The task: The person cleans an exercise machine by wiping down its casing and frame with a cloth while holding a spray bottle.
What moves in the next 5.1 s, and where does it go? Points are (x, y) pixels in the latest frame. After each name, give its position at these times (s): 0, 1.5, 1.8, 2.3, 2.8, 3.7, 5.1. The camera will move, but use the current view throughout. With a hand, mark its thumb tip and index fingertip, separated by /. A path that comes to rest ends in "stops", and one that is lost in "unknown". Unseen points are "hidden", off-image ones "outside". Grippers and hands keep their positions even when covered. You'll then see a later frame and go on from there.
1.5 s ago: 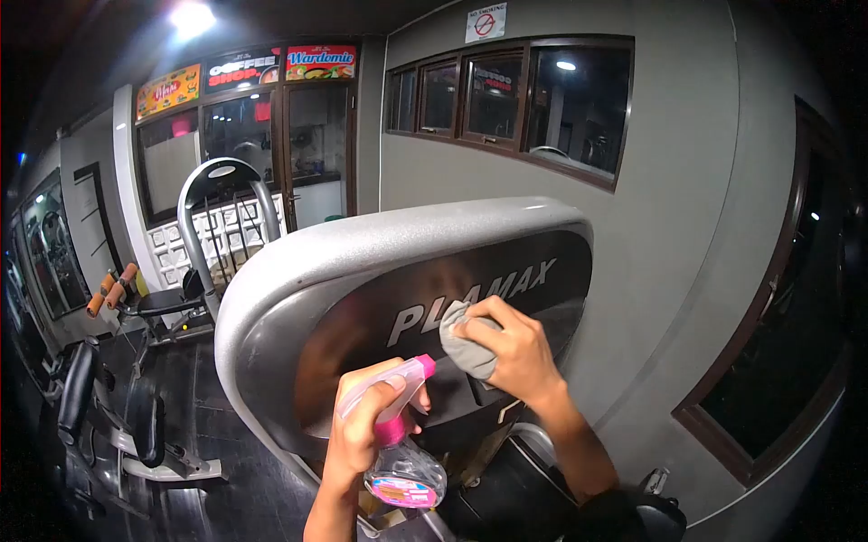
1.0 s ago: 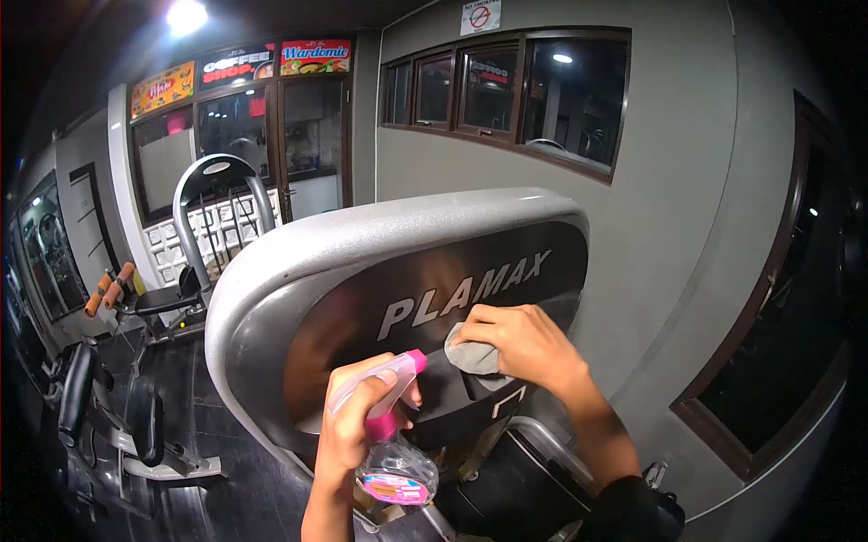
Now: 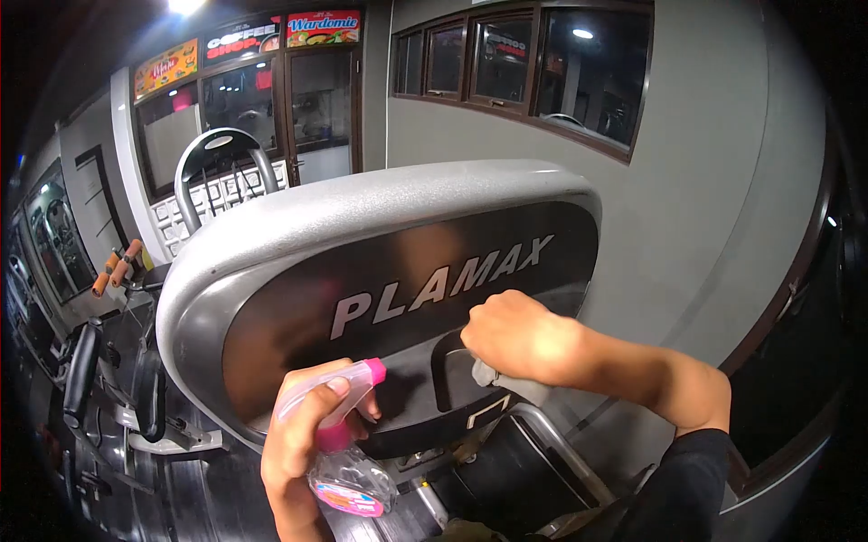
clear spray bottle with pink nozzle: (342, 453) (339, 458) (342, 467) (401, 484) (359, 489) (297, 473) (308, 472)
gray cleaning cloth: (505, 379) (483, 385) (558, 351) (504, 434) (434, 454) (422, 447) (448, 363)
left hand: (343, 386)/(373, 405) (340, 385)/(371, 403) (357, 408)/(376, 425) (427, 474)/(404, 470) (393, 481)/(378, 468) (315, 451)/(319, 452) (318, 436)/(323, 443)
right hand: (499, 351)/(504, 349) (435, 401)/(472, 383) (524, 354)/(557, 345) (501, 417)/(523, 392) (418, 452)/(417, 448) (422, 454)/(404, 439) (427, 336)/(391, 337)

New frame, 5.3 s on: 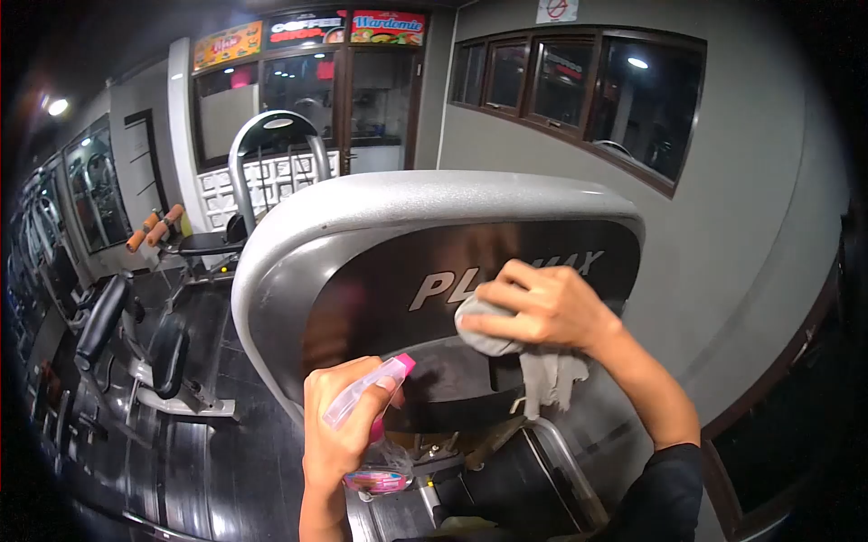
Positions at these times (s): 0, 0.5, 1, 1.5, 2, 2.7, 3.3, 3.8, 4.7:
clear spray bottle with pink nozzle: (373, 431) (380, 432) (348, 424) (307, 413) (287, 407) (294, 398) (282, 403) (278, 411) (300, 422)
gray cleaning cloth: (515, 344) (526, 311) (554, 272) (531, 277) (486, 281) (403, 319) (441, 327) (445, 344) (476, 326)
left hand: (389, 386)/(392, 403) (379, 369)/(396, 389) (337, 363)/(366, 379) (300, 358)/(336, 377) (284, 352)/(325, 376) (298, 342)/(330, 364) (290, 360)/(313, 381) (278, 387)/(311, 390) (306, 407)/(331, 400)
right hand: (499, 316)/(476, 316) (502, 278)/(486, 268) (542, 227)/(532, 191) (524, 237)/(505, 193) (492, 249)/(479, 195) (408, 305)/(385, 276) (442, 319)/(432, 299) (454, 330)/(435, 321) (493, 323)/(478, 290)

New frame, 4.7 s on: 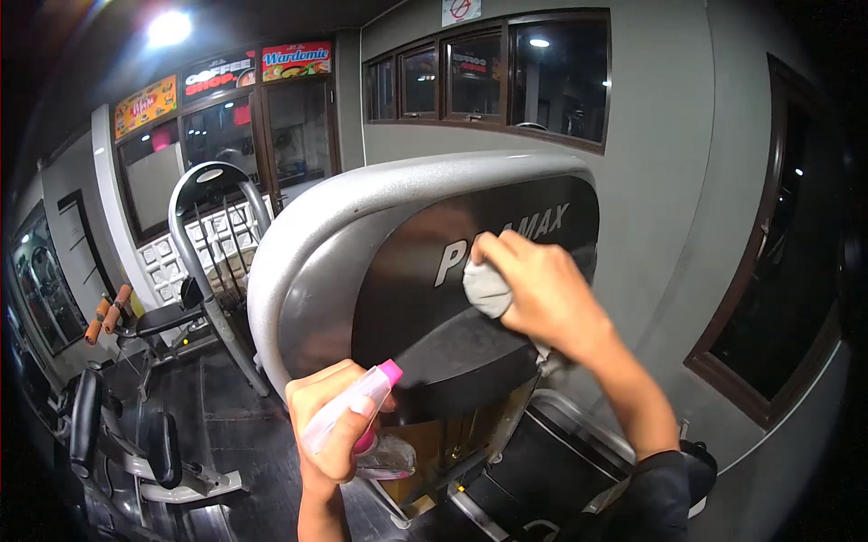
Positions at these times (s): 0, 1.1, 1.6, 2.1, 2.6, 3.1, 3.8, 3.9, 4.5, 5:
clear spray bottle with pink nozzle: (366, 434) (362, 437) (361, 441) (359, 444) (361, 463) (369, 472) (351, 464) (347, 464) (343, 466) (337, 466)
gray cleaning cloth: (490, 291) (468, 358) (482, 377) (465, 416) (468, 425) (471, 432) (402, 433) (430, 433) (461, 412) (453, 400)
right hand: (503, 285)/(483, 257) (490, 355)/(452, 345) (496, 387)/(462, 356) (461, 416)/(457, 402) (469, 418)/(460, 414) (463, 421)/(473, 406) (392, 437)/(379, 431) (434, 432)/(420, 420) (476, 343)/(467, 330) (459, 336)/(452, 300)

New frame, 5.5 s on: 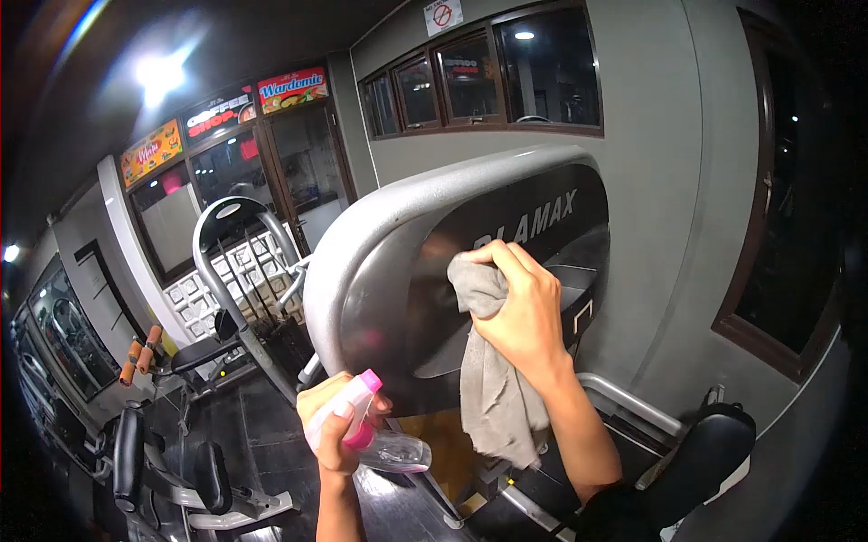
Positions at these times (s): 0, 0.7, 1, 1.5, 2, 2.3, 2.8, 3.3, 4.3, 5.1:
clear spray bottle with pink nozzle: (370, 436) (352, 422) (343, 423) (321, 408) (317, 408) (317, 401) (324, 408) (321, 410) (344, 436) (335, 431)
gray cleaning cloth: (492, 366) (443, 333) (453, 304) (437, 298) (409, 294) (432, 305) (429, 322) (409, 365) (436, 430) (422, 434)
left hand: (347, 414)/(376, 400) (304, 386)/(353, 381) (295, 387)/(344, 373) (275, 356)/(329, 351) (281, 355)/(334, 361) (291, 338)/(335, 353) (302, 354)/(352, 357) (304, 351)/(347, 367) (322, 406)/(363, 399) (309, 412)/(356, 410)
right hand: (476, 297)/(476, 266) (423, 302)/(392, 283) (445, 270)/(413, 237) (420, 259)/(382, 220) (393, 252)/(361, 228) (433, 262)/(400, 223) (421, 277)/(391, 245) (413, 361)/(381, 349) (440, 422)/(419, 410) (413, 435)/(394, 427)

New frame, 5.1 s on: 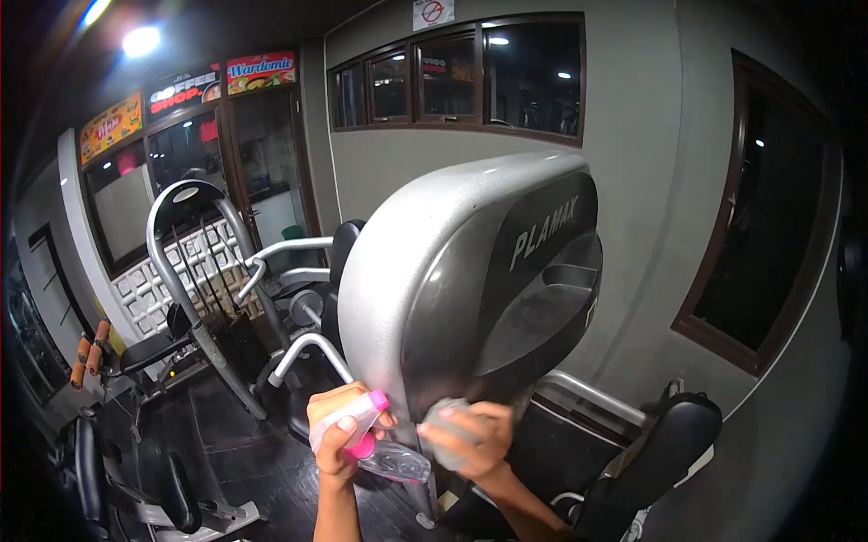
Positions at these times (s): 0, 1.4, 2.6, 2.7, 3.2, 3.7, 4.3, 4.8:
clear spray bottle with pink nozzle: (374, 444) (315, 348) (321, 360) (320, 362) (323, 386) (312, 354) (311, 356) (316, 364)
gray cleaning cloth: (449, 434) (445, 303) (443, 345) (494, 296) (457, 333) (411, 373) (373, 362) (388, 384)
left hand: (348, 426)/(388, 416) (321, 281)/(352, 312) (321, 316)/(359, 340) (312, 322)/(357, 341) (308, 341)/(364, 346) (315, 307)/(347, 336) (318, 318)/(349, 348) (327, 335)/(349, 362)
right hand: (435, 436)/(422, 430) (468, 261)/(418, 214) (469, 331)/(413, 295) (512, 262)/(459, 217) (461, 290)/(427, 259) (435, 354)/(399, 299) (410, 336)/(379, 286) (410, 373)/(391, 330)

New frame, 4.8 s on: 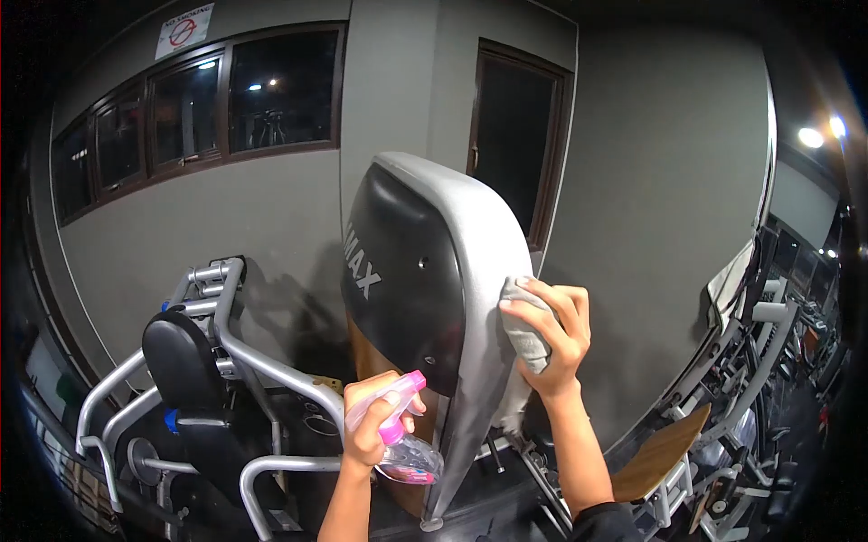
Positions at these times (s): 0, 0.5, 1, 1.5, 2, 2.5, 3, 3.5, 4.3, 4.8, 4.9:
clear spray bottle with pink nozzle: (400, 438) (411, 447) (410, 458) (403, 463) (395, 475) (393, 482) (406, 484) (427, 480) (393, 483) (307, 404) (300, 387)
gray cleaning cloth: (523, 341) (496, 416) (490, 432) (461, 431) (456, 436) (481, 430) (502, 419) (493, 446) (461, 473) (386, 459) (390, 450)
left hand: (394, 397)/(419, 403) (402, 410)/(426, 419) (398, 421)/(423, 429) (380, 428)/(409, 433) (380, 444)/(407, 448) (379, 450)/(404, 456) (394, 455)/(416, 457) (407, 454)/(427, 454) (369, 452)/(389, 446) (304, 371)/(334, 375) (295, 349)/(329, 356)
right hand: (509, 332)/(506, 304) (493, 412)/(493, 378) (487, 433)/(494, 406) (456, 436)/(443, 421) (449, 442)/(434, 422) (471, 427)/(479, 404) (496, 402)/(512, 379) (478, 448)/(496, 424) (460, 466)/(459, 443) (409, 445)/(420, 411) (402, 446)/(429, 413)

